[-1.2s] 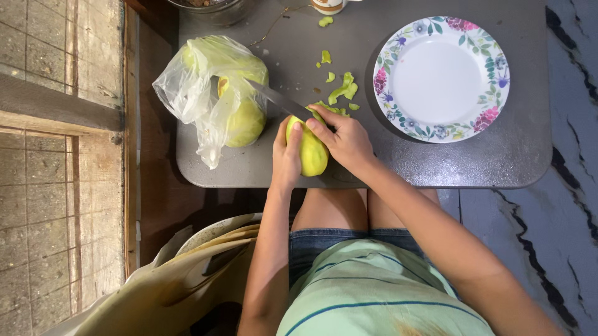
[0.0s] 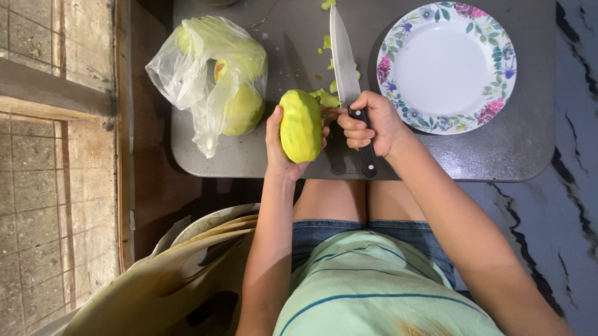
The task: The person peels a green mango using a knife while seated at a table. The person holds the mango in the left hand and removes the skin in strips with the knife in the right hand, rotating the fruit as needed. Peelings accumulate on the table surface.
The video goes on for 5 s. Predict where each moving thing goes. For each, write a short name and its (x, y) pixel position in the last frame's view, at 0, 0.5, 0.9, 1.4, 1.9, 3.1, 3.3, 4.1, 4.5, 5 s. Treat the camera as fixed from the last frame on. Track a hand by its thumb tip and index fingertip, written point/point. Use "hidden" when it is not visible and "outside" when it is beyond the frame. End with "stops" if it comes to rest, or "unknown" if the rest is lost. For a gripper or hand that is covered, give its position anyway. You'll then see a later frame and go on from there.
partly peeled green mango: (301, 125) (297, 115) (298, 107) (304, 111) (308, 114) (305, 114) (299, 111) (297, 111) (301, 115) (302, 114)
black-handled kitchen knife: (350, 93) (350, 99) (313, 140) (318, 151) (322, 147) (319, 145) (308, 138) (307, 131) (338, 98) (319, 138)
left hand: (274, 106)/(317, 104) (270, 101)/(310, 94) (266, 94)/(310, 90) (277, 90)/(309, 85) (289, 96)/(314, 92) (288, 98)/(307, 95) (279, 100)/(304, 95) (276, 103)/(299, 95) (276, 100)/(308, 90) (283, 97)/(312, 96)
right hand: (354, 102)/(330, 111) (354, 106)/(344, 118) (321, 147)/(325, 97) (313, 162)/(328, 101) (320, 160)/(326, 105) (313, 157)/(321, 103) (309, 152)/(322, 102) (305, 145)/(310, 103) (352, 96)/(325, 95) (319, 151)/(315, 99)

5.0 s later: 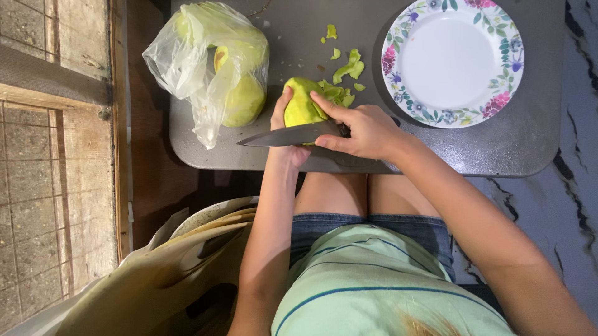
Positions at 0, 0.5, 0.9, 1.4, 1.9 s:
left hand: (284, 88)/(313, 88) (290, 91)/(310, 92) (279, 90)/(300, 86) (283, 94)/(297, 89) (286, 98)/(306, 95)
right hand: (320, 146)/(317, 92) (321, 149)/(316, 96) (309, 141)/(311, 88) (309, 139)/(308, 92) (315, 143)/(307, 99)

